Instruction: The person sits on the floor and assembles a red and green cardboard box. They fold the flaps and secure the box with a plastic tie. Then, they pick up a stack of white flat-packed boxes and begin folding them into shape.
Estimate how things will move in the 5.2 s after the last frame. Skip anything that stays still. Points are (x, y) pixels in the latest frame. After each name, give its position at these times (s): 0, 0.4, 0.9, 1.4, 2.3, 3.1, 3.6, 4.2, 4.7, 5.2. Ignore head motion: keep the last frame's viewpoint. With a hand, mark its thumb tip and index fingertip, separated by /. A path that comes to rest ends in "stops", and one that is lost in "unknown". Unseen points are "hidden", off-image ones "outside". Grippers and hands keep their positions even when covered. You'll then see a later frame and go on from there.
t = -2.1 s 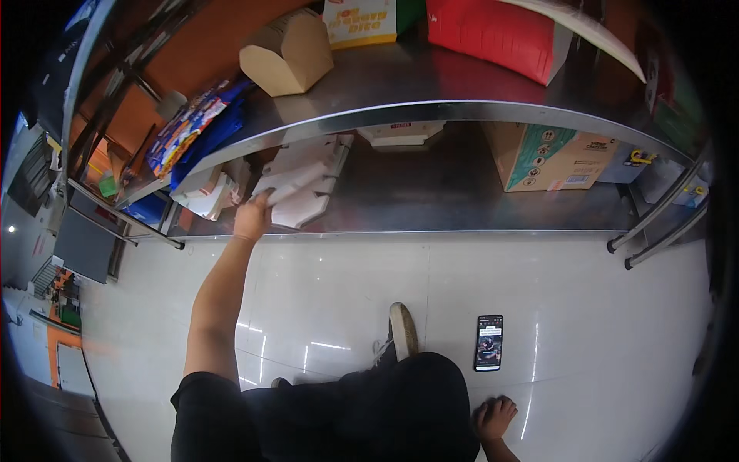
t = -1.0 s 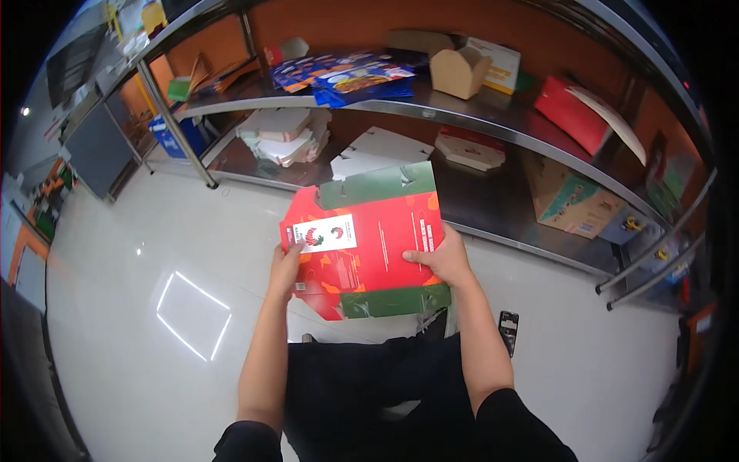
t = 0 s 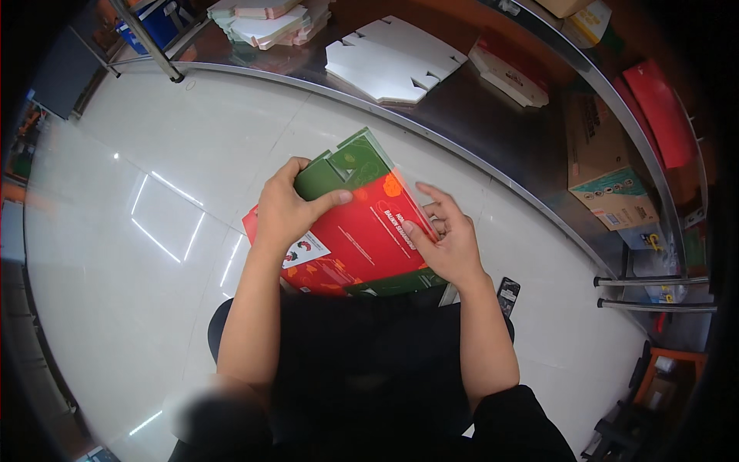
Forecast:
left hand: (348, 195)/(318, 174) (343, 192)/(318, 168) (378, 202)/(325, 151) (376, 196)/(318, 152) (381, 204)/(329, 152) (379, 199)/(326, 155) (376, 193)/(323, 152) stops
right hand: (409, 224)/(416, 200) (406, 227)/(415, 210) (405, 231)/(422, 199) (396, 235)/(409, 209) (403, 233)/(419, 222) (400, 231)/(413, 227) (400, 223)/(409, 218) (401, 209)/(405, 187) (407, 211)/(407, 188) (408, 210)/(407, 186)

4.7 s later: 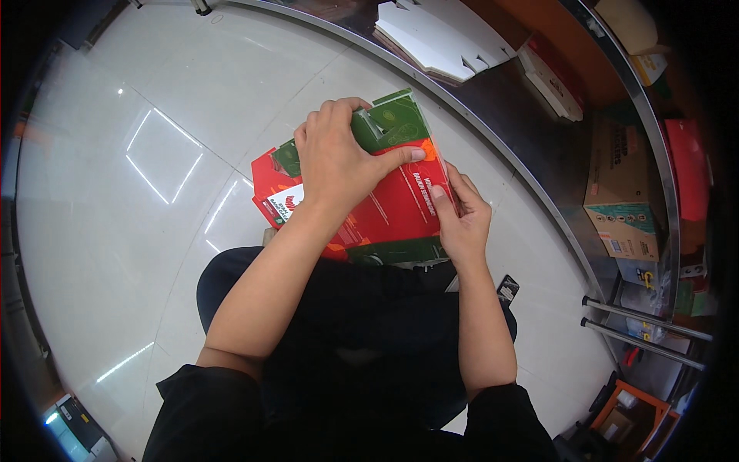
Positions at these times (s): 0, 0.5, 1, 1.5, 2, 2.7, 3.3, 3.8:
left hand: (413, 159)/(361, 105) (413, 159)/(360, 105) (411, 156)/(363, 108) (417, 159)/(374, 118) (414, 155)/(379, 124) (406, 146)/(370, 120) (406, 147)/(370, 123) (403, 142)/(366, 121)
right hand: (437, 185)/(441, 162) (439, 184)/(441, 160) (452, 194)/(451, 183) (445, 194)/(444, 186) (444, 183)/(443, 178) (439, 180)/(441, 173) stops

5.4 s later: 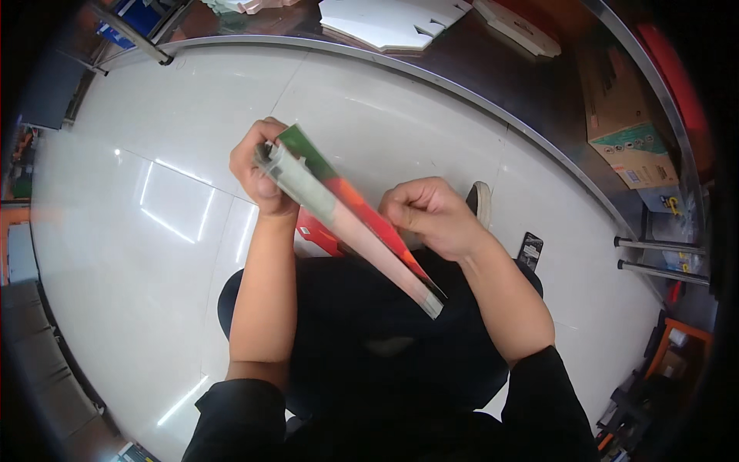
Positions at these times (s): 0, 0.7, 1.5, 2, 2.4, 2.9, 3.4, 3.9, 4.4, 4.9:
stack of red and green flat boxes with white backs: (350, 222) (346, 234) (347, 206) (324, 198) (404, 129) (344, 105) (349, 160) (397, 193) (418, 174) (427, 175)
small piece of clear tape: hidden (394, 199) (513, 108) stops
left hand: (273, 161)/(287, 146) (251, 173)/(283, 153) (318, 156)/(295, 141) (345, 133)/(312, 121) (236, 101)/(225, 112) (255, 130)/(237, 109) (315, 158)/(303, 131) (380, 185)/(380, 148) (389, 198)/(410, 164) (400, 205)/(421, 182)
right hand: (387, 205)/(387, 220) (384, 188)/(378, 205) (507, 117)/(513, 113) (361, 208)/(378, 169) (472, 177)/(489, 147) (434, 136)/(439, 132) (407, 155)/(447, 104) (398, 175)/(416, 148) (431, 180)/(441, 169) (452, 176)/(456, 170)

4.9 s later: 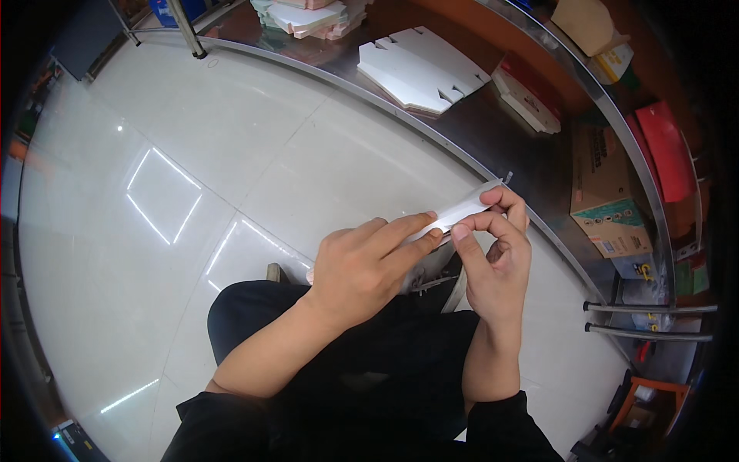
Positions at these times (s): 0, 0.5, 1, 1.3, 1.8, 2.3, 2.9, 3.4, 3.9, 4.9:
stack of red and green flat boxes with white backs: (436, 229) (411, 219) (369, 210) (366, 212) (370, 216) (366, 216) (370, 221) (375, 180) (363, 199) (366, 207)
small piece of clear tape: hidden hidden hidden (493, 216) (530, 178) (509, 186) (521, 188) stops
left hand: (410, 249)/(432, 234) (402, 226)/(398, 197) (347, 178)/(336, 165) (328, 169)/(321, 161) (336, 173)/(329, 165) (334, 175)/(329, 166) (337, 209)/(341, 177) (283, 164)/(274, 121) (316, 202)/(286, 185) (320, 179)/(295, 182)
right hand: (456, 232)/(459, 228) (439, 207)/(442, 204) (442, 207)/(448, 212) (491, 200)/(494, 198) (528, 182)/(527, 184) (506, 189)/(514, 198) (413, 221)/(425, 186) (444, 204)/(456, 193) (356, 257)/(363, 241) (404, 221)/(434, 219)

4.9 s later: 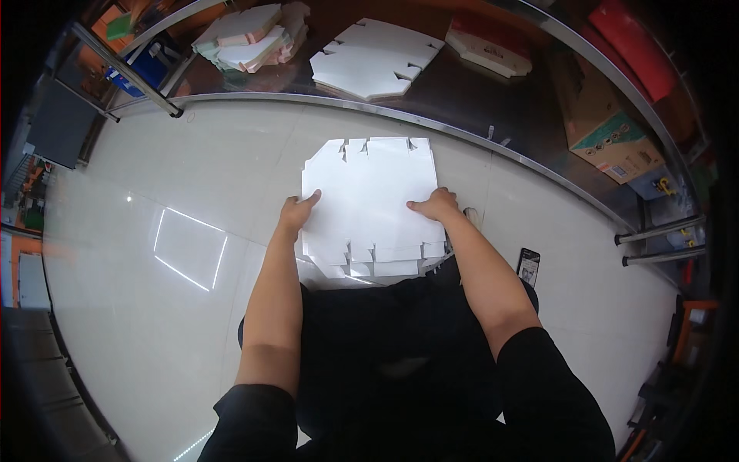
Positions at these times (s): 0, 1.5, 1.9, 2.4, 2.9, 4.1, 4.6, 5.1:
stack of red and green flat boxes with white backs: (369, 206) (349, 168) (358, 162) (351, 159) (370, 201) (389, 246) (358, 197) (369, 200)
left hand: (318, 192)/(299, 201) (252, 176)/(266, 168) (272, 171)/(269, 165) (271, 168)/(269, 165) (303, 185)/(293, 193) (260, 179)/(260, 173) (294, 194)/(286, 186) (302, 195)/(294, 194)
right hand: (409, 208)/(439, 197) (400, 181)/(414, 161) (402, 178)/(427, 149) (400, 175)/(418, 152) (401, 201)/(428, 185) (407, 151)/(413, 134) (407, 198)/(413, 192) (410, 194)/(417, 187)

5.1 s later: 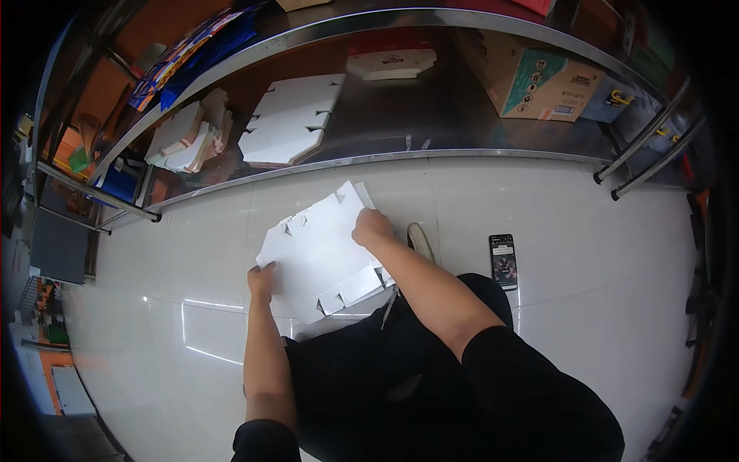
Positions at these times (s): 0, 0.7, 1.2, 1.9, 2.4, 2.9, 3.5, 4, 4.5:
stack of red and green flat boxes with white backs: (323, 252) (364, 263) stops
white-backed flat box sheets: hidden (283, 223) (286, 214) (291, 217) (290, 248) (229, 276) (246, 272) stops
left hand: (274, 264)/(269, 265) (223, 254)/(218, 253) (223, 256)/(216, 251) (244, 258)/(241, 252) (231, 299)/(222, 282) (204, 308)/(197, 303) (207, 312)/(201, 308) stops
right hand: (360, 231)/(366, 221) (329, 208)/(334, 193) (336, 206)/(345, 189) (339, 208)/(349, 191) (357, 222)/(360, 199) (378, 125)/(383, 109) (360, 88)/(365, 81) (375, 106)/(386, 93) (393, 103)/(400, 83)

